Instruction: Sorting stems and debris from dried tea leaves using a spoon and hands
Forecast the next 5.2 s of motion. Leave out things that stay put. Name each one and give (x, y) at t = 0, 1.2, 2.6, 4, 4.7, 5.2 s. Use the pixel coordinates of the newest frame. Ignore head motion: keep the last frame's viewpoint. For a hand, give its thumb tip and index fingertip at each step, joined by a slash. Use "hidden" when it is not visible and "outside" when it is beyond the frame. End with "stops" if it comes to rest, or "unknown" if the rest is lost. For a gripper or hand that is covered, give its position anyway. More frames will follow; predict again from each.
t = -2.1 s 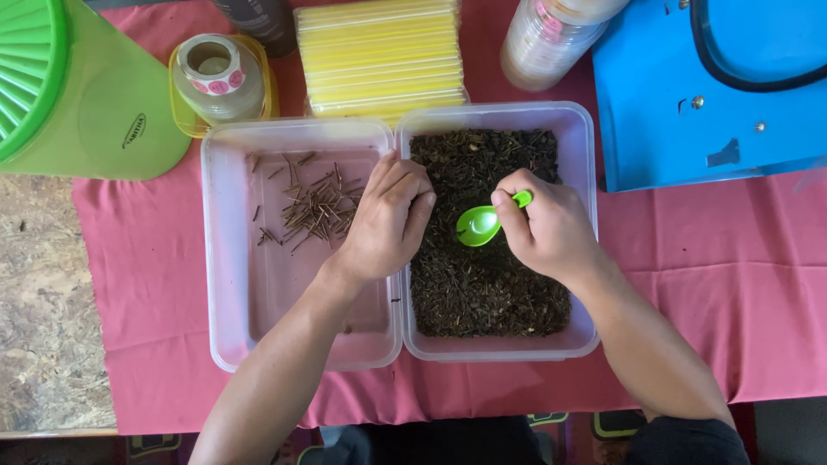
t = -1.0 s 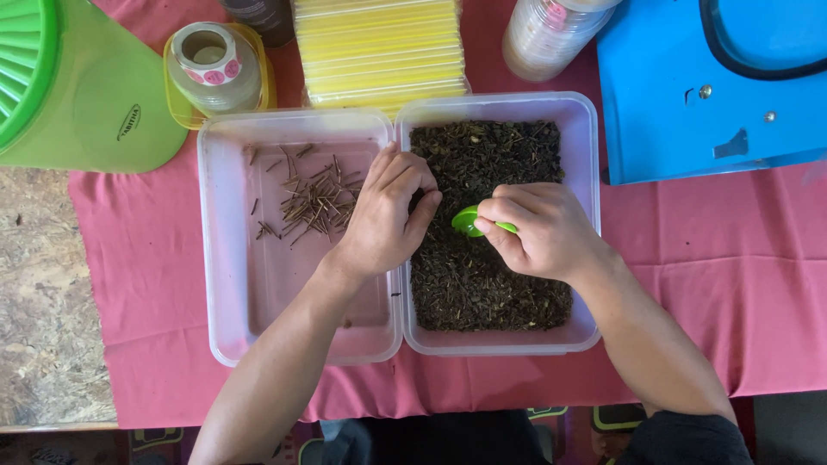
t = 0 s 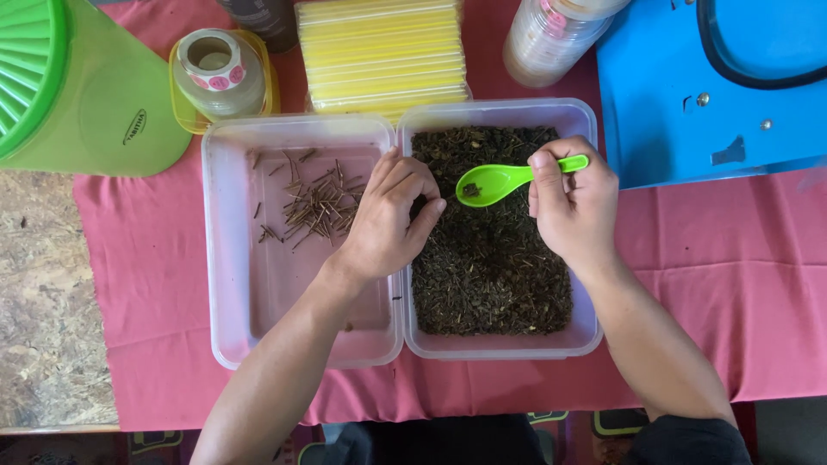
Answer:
green plastic spoon: (509, 178) (494, 191) (491, 196) (496, 188) (497, 181) (495, 211)
left hand: (444, 197)/(432, 203) (452, 200)/(434, 209) (461, 209)/(461, 208) (372, 197)/(375, 193) (385, 209)/(386, 198) (432, 208)/(433, 203)
right hand: (544, 153)/(532, 166) (516, 173)/(508, 185) (515, 172)/(507, 189) (527, 168)/(516, 177) (507, 204)/(507, 196) (516, 187)/(518, 202)

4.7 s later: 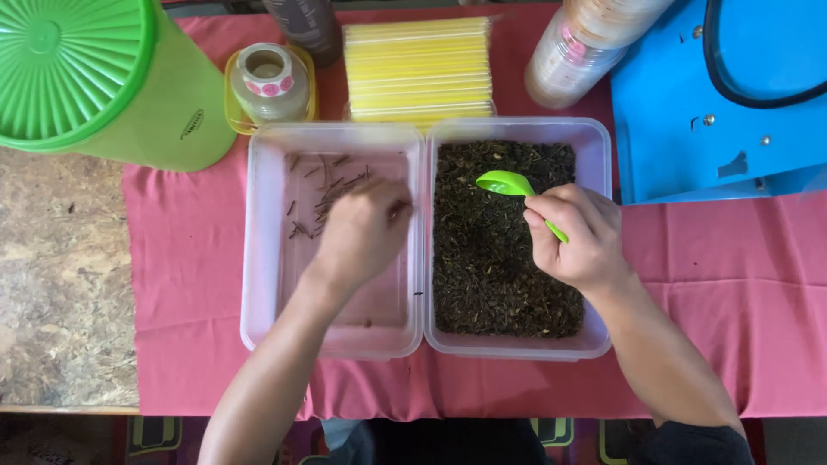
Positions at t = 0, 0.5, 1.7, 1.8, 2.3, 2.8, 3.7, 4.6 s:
green plastic spoon: (516, 187) (512, 216) (507, 210) (507, 210) (508, 211) (517, 199) (520, 205) (502, 213)
left hand: (409, 213)/(411, 202) (452, 213)/(453, 209) (466, 225)/(467, 214) (468, 227)/(468, 214) (475, 220)/(461, 215) (464, 207)/(460, 210) (374, 194)/(380, 202) (456, 224)/(459, 216)
right hand: (525, 208)/(525, 201) (533, 195)/(534, 208) (527, 184)/(523, 199) (528, 183)/(523, 198) (529, 186)/(523, 202) (544, 179)/(537, 190) (541, 185)/(537, 200) (520, 189)/(516, 201)

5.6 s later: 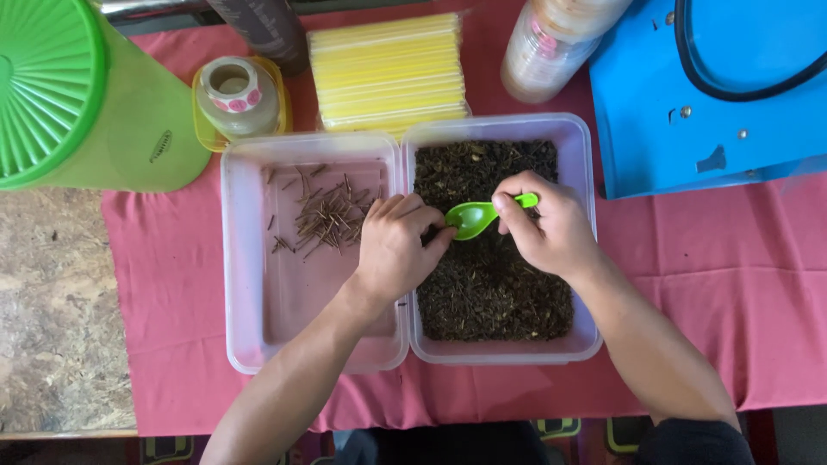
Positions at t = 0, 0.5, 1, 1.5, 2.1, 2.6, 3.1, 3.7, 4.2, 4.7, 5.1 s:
green plastic spoon: (482, 214) (485, 212) (485, 226) (484, 211) (490, 205) (491, 204) (506, 189) (515, 187) (504, 169) (487, 207) (496, 177)
left hand: (450, 229)/(441, 225) (441, 214)/(435, 220) (436, 204)/(425, 221) (409, 196)/(413, 200) (327, 205)/(335, 198) (445, 212)/(437, 212) (426, 204)/(418, 196) (426, 206)/(420, 200) (430, 209)/(424, 200) stops
right hand: (499, 192)/(494, 206) (504, 195)/(500, 210) (505, 224)/(501, 232) (503, 207)/(500, 214) (516, 192)/(512, 195) (505, 198)/(503, 210) (521, 182)/(523, 184) (529, 178)/(532, 183) (513, 180)/(514, 177) (501, 207)/(499, 210) (501, 187)/(504, 185)

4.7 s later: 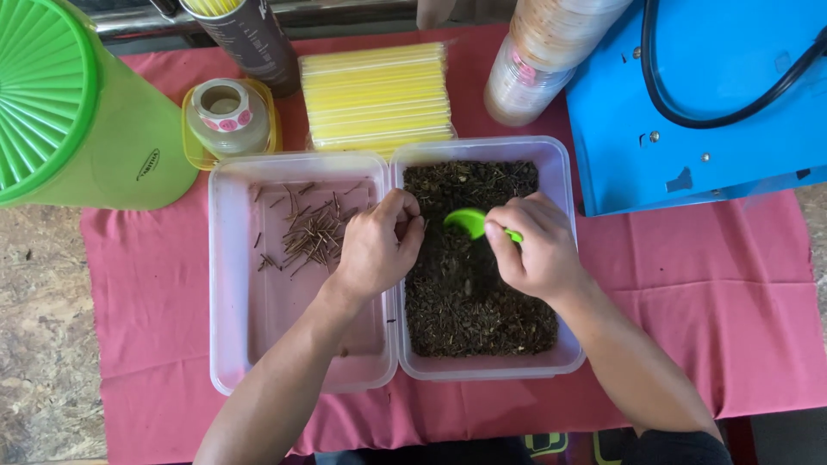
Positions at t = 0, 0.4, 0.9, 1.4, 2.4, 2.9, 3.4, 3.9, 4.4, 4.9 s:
green plastic spoon: (473, 223) (481, 194) (481, 226) (490, 236) (469, 220) (480, 236) (487, 201) (468, 232) (449, 246) (446, 252)
right hand: (487, 223)/(484, 226) (486, 204)/(488, 202) (481, 216)/(481, 230) (506, 229)/(499, 240) (484, 220)/(478, 224) (494, 229)/(497, 238) (506, 212)/(499, 209) (477, 228)/(475, 232) (460, 261)/(455, 261) (456, 263)/(455, 263)

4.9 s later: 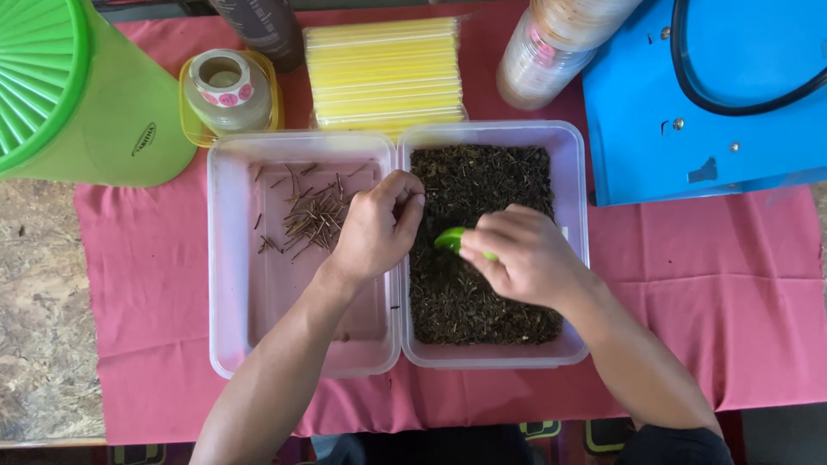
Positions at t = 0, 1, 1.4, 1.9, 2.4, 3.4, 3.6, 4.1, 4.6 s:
green plastic spoon: (456, 240) (476, 208) (443, 221) (448, 181) (481, 231) (460, 167) (460, 170) (470, 206) (501, 225)
left hand: (419, 199)/(422, 194) (415, 195)/(422, 192) (412, 190)/(420, 191) (410, 188)/(418, 190) (411, 188)/(418, 189) (410, 185)/(418, 186) (410, 185)/(418, 186) (413, 186)/(421, 187) (417, 194)/(422, 192)
right hand: (467, 251)/(465, 252) (489, 212)/(484, 204) (468, 247)/(452, 232) (473, 216)/(456, 189) (508, 261)/(491, 241) (482, 196)/(465, 174) (478, 201)/(462, 177) (471, 204)/(464, 209) (513, 215)/(504, 228)

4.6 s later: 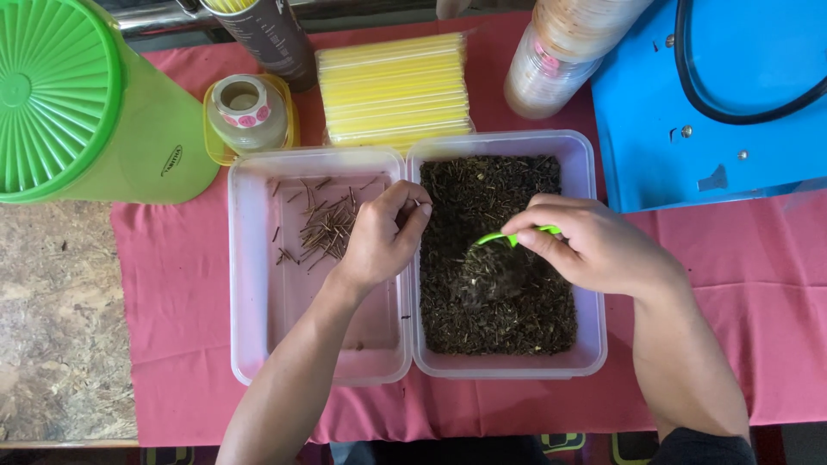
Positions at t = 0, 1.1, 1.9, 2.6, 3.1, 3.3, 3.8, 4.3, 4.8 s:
green plastic spoon: (507, 236) (507, 163) (516, 157) (473, 166) (507, 169) (492, 172) (493, 209) (506, 242) (512, 227)
right hand: (517, 227)/(510, 240) (519, 187)/(515, 170) (528, 182)/(523, 162) (504, 199)/(488, 172) (542, 199)/(522, 166) (529, 210)/(508, 176) (519, 214)/(496, 205) (550, 248)/(521, 241) (541, 226)/(526, 227)

